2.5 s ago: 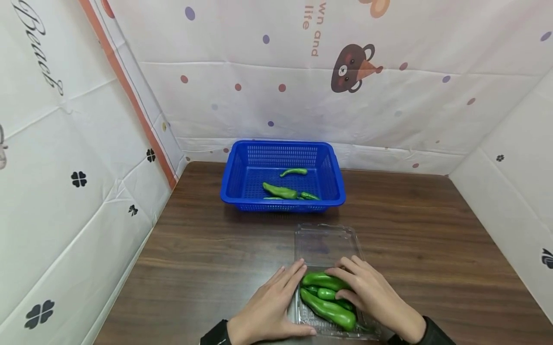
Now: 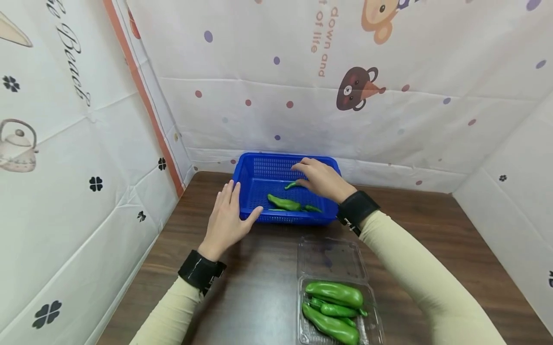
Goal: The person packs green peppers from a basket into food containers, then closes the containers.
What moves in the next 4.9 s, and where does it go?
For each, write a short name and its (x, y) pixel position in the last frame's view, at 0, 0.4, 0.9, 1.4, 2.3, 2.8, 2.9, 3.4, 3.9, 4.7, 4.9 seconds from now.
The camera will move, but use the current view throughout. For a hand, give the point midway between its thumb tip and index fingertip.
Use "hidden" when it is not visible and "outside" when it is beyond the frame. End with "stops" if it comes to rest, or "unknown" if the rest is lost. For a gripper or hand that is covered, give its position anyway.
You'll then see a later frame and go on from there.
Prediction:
right hand: (295, 178) (292, 176) (294, 176) (299, 181) (302, 184) (302, 185) (302, 186) (305, 182) (304, 182) (308, 189) (311, 194)

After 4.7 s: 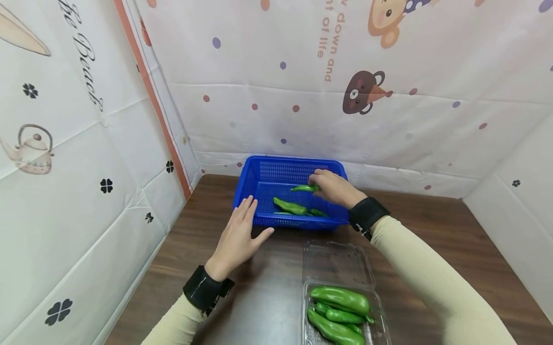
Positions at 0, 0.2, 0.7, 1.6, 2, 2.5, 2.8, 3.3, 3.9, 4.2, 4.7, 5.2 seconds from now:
thin curved green pepper: (305, 188) (309, 192) (320, 207) (331, 241) (336, 258) (338, 272) (337, 280) (336, 292) (333, 307) stops
left hand: (265, 216) (270, 222) (278, 239) (298, 272) (306, 288) (310, 304) stops
right hand: (313, 193) (317, 197) (328, 214) (341, 251) (341, 265) (345, 280) (344, 289) (341, 301) (343, 319) stops

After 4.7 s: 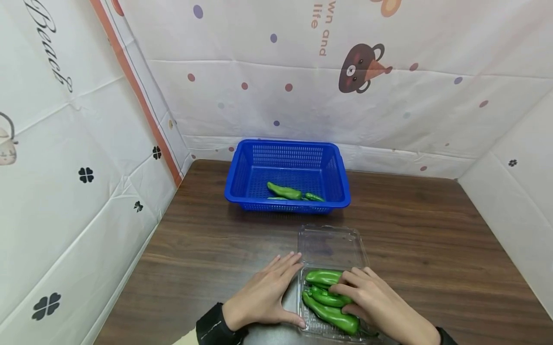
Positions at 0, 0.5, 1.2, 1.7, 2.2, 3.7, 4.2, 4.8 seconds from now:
right hand: (339, 308) (339, 308) (332, 280) (314, 226) (294, 190) (285, 189) (284, 191) (284, 195)

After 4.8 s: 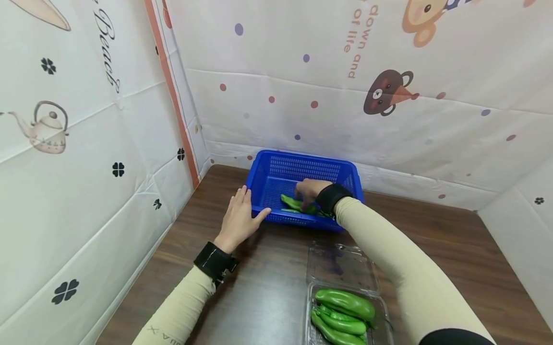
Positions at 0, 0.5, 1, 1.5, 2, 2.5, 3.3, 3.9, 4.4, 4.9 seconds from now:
large tapered green pepper: (297, 204) (296, 203) (296, 204) (296, 202) (297, 197) (307, 194) (326, 210) (338, 225) (346, 248) (349, 265)
right hand: (300, 207) (300, 207) (300, 207) (301, 205) (303, 200) (311, 200) (329, 216) (341, 231) (349, 252) (352, 271)

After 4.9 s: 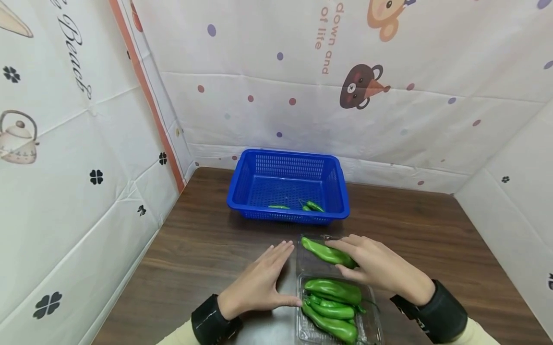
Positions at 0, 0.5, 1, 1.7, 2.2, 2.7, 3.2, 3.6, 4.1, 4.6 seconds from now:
large tapered green pepper: (328, 254) (330, 269) (333, 282) (331, 299) stops
left hand: (300, 276) (304, 291) (306, 300) (306, 300) (306, 299) (306, 299) (306, 299) (306, 299) (306, 298) (303, 285)
right hand: (334, 260) (336, 275) (337, 288) (335, 303) (334, 307) (335, 302) (335, 299) (336, 300) (336, 301) (331, 280)

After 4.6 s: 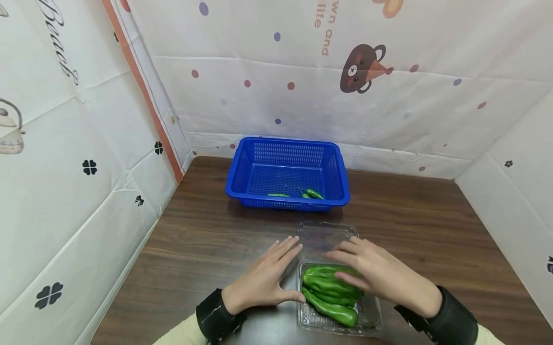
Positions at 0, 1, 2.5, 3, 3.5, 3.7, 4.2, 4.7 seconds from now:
short green pepper: (314, 195) (314, 195) (314, 195) (301, 195) (297, 196) (298, 196) (299, 191) (301, 184)
left hand: (304, 274) (260, 200) (239, 189) (240, 191) stops
right hand: (331, 269) (307, 191) (307, 191) (308, 196) (308, 198) (308, 198) (304, 196) (305, 189)

